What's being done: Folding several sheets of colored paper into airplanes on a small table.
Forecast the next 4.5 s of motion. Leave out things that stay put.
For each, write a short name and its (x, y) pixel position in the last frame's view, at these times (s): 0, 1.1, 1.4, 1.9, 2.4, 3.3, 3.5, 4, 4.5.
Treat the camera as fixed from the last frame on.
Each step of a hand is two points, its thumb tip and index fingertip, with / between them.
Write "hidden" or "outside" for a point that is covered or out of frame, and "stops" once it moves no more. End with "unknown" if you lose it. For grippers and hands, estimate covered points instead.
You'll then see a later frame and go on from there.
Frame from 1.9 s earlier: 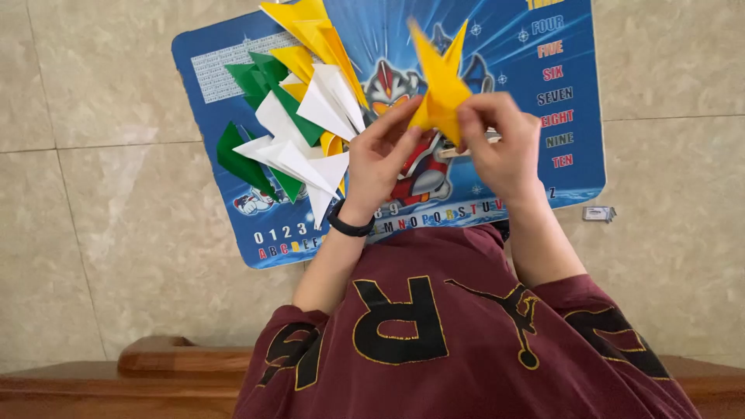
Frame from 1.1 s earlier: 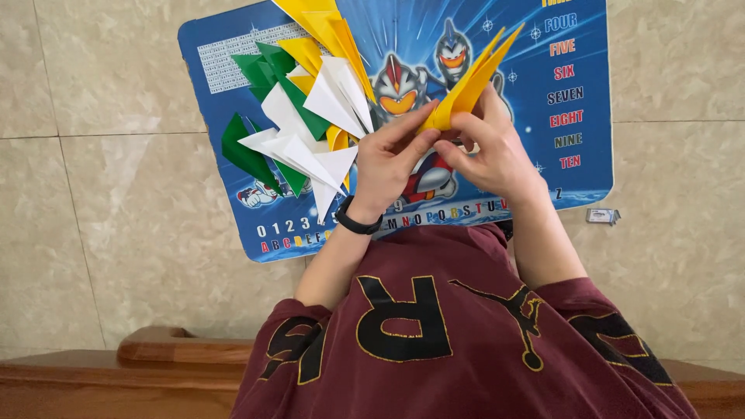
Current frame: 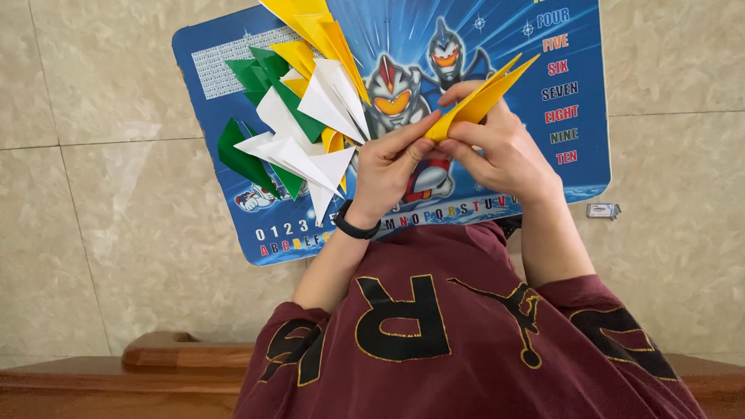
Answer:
yellow folded paper cone: (475, 105) (473, 104) (468, 108) (457, 116) (460, 121) (559, 19) stops
yellow folded paper piece: (296, 58) (296, 58) (296, 58) (296, 58) (296, 58) (296, 58) (296, 58) (296, 58) (347, 76)
left hand: (428, 143)/(435, 114) (431, 146)/(435, 115) (434, 140)/(440, 106) (434, 129)/(437, 111) (429, 125)/(433, 111) (353, 131)/(347, 108) (352, 129)/(349, 140) outside/(551, 381) (324, 30)/(316, 44)
right hand: (444, 147)/(449, 140) (438, 165)/(442, 144) (437, 148)/(439, 137) (461, 110)/(459, 105) (463, 122)/(463, 113) (589, 64)/(588, 53) (581, 71)/(561, 105) (530, 90)/(525, 115) (539, 76)/(523, 100)

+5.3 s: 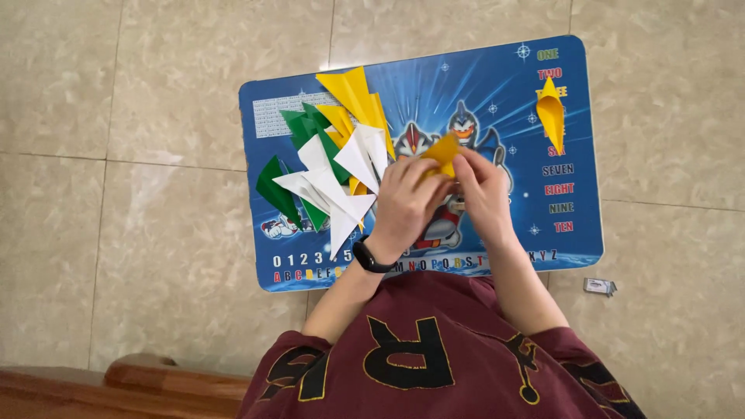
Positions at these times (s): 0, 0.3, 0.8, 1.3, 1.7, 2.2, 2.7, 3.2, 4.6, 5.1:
yellow folded paper piece: (441, 155) (444, 177) (456, 183) (436, 184) (418, 172) (440, 179) (448, 216) (453, 215) (448, 174) (455, 179)
left hand: (445, 180)/(438, 173) (438, 176)/(431, 158) (434, 180)/(430, 173) (424, 185)/(417, 180) (410, 181)/(395, 152) (435, 179)/(436, 164) (435, 201)/(445, 169) (430, 200)/(430, 193) (436, 201)/(438, 189) (440, 210)/(439, 199)
right hand: (460, 161)/(449, 147) (452, 166)/(450, 165) (475, 155)/(461, 166) (435, 154)/(439, 156) (439, 159)/(433, 147) (454, 176)/(452, 162) (457, 185)/(452, 176) (453, 197)/(444, 184) (448, 200)/(447, 189) (460, 194)/(457, 184)

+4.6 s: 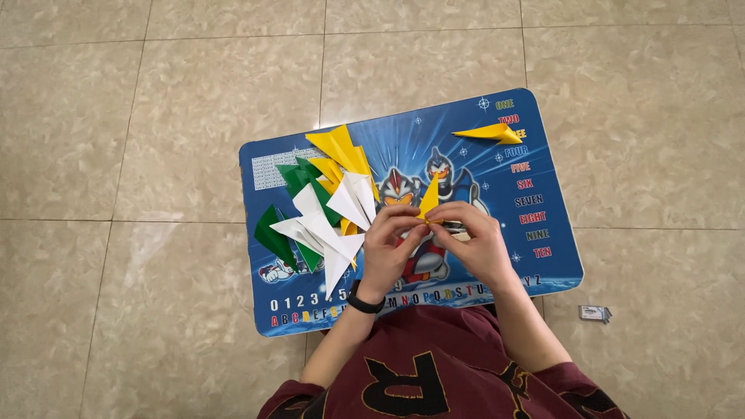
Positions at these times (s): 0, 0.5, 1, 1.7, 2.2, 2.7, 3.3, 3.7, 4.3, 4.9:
yellow folded paper piece: (430, 201) (436, 205) (443, 207) (459, 197) (462, 199) (470, 192) (469, 196) (473, 195) (468, 201) (418, 177)
left hand: (423, 230)/(424, 219) (427, 238)/(426, 228) (415, 228)/(417, 210) (429, 233)/(430, 220) (427, 230)/(428, 219) (431, 225)/(431, 210) (437, 230)/(434, 211) (433, 227)/(432, 211) (426, 224)/(428, 212) (391, 202)/(395, 191)
right hand: (433, 228)/(432, 218) (445, 223)/(442, 215) (440, 231)/(439, 219) (440, 222)/(437, 217) (440, 222)/(438, 214) (446, 215)/(444, 209) (455, 212)/(448, 208) (452, 213)/(448, 211) (448, 215)/(444, 213) (451, 227)/(457, 192)

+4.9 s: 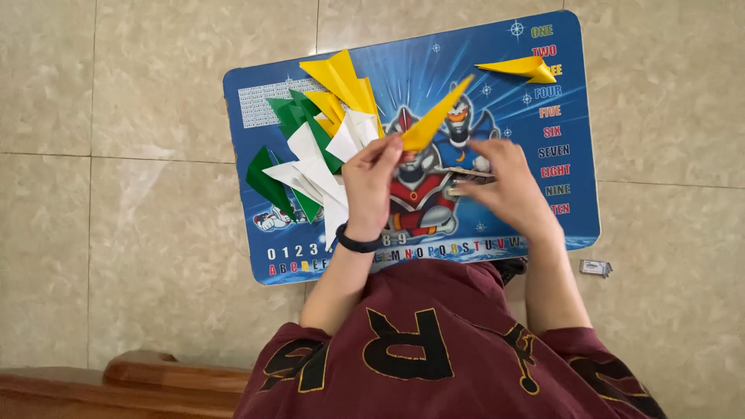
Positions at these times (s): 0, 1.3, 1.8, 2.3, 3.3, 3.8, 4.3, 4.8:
yellow folded paper piece: (431, 120) (483, 164) (473, 172) (461, 160) (460, 142) (478, 160) (477, 157) (472, 163)
left hand: (399, 148)/(403, 135) (429, 176)/(434, 163) (442, 201)/(438, 173) (424, 188)/(435, 160) (443, 177)/(438, 151) (446, 190)/(449, 157) (428, 179)/(434, 164) (422, 180)/(426, 174)
right hand: (464, 178)/(474, 138) (451, 198)/(458, 167) (446, 200)/(453, 173) (449, 200)/(451, 167) (462, 193)/(463, 158) (449, 197)/(450, 190) (450, 194)/(453, 183) (446, 201)/(446, 189)

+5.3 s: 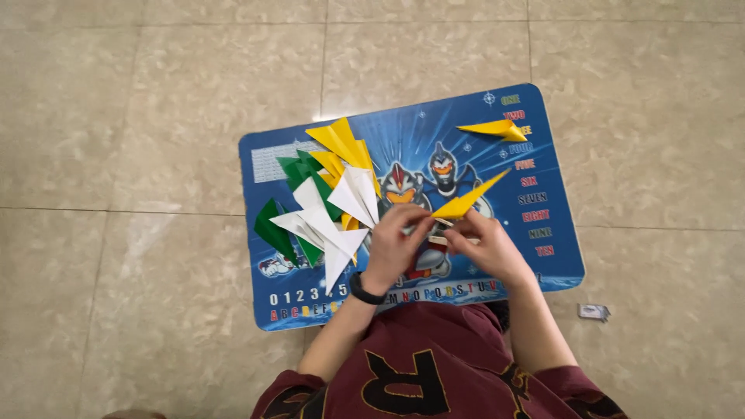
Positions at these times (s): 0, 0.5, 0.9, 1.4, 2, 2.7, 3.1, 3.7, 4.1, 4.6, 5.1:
yellow folded paper cone: (496, 129) (496, 129) (496, 129) (515, 113) (440, 208) (437, 198) (444, 202) (440, 211) (448, 210) (444, 209) (456, 216)
yellow folded paper piece: (467, 200) (464, 204) (500, 184) (532, 184) (495, 182) (466, 201) (461, 201) (460, 206) (451, 205) hidden hidden
left hand: (429, 222)/(428, 212) (438, 227)/(442, 206) (464, 202)/(468, 163) (487, 127)/(484, 119) (427, 214)/(428, 204) (438, 225)/(430, 198) (437, 225)/(437, 199) (436, 229)/(439, 207) (433, 221)/(447, 206) (431, 222)/(441, 206) (433, 217)/(433, 198)
right hand: (447, 236)/(449, 226) (439, 241)/(444, 227) (479, 210)/(477, 209) (511, 202)/(506, 203) (462, 212)/(469, 199) (448, 216)/(447, 209) (452, 228)/(448, 226) (452, 230)/(447, 235) (442, 242)/(439, 234) (463, 225)/(450, 218) (464, 214)/(459, 205)

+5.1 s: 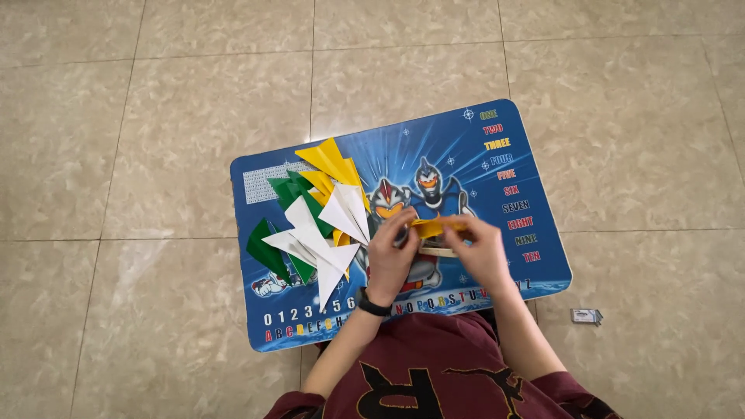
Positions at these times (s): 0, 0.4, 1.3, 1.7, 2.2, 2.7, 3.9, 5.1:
yellow folded paper cone: (438, 227) (427, 233) (501, 162) (493, 166) stops
white folded paper: (346, 212) (346, 212) (346, 212) (353, 206) (350, 221) (343, 219) (382, 218) (386, 220)
left hand: (418, 232)/(418, 213) (418, 236)/(420, 218) (350, 221)/(347, 208) (348, 222)/(337, 205) (345, 221)/(342, 208) (350, 217)/(350, 203) (386, 236)/(378, 223) (398, 231)/(398, 226)
right hand: (448, 227)/(443, 219) (437, 239)/(433, 227) (497, 182)/(510, 172) (504, 184)/(525, 166) (472, 199)/(475, 189) (384, 253)/(377, 215) (406, 232)/(407, 222) (422, 227)/(426, 211)

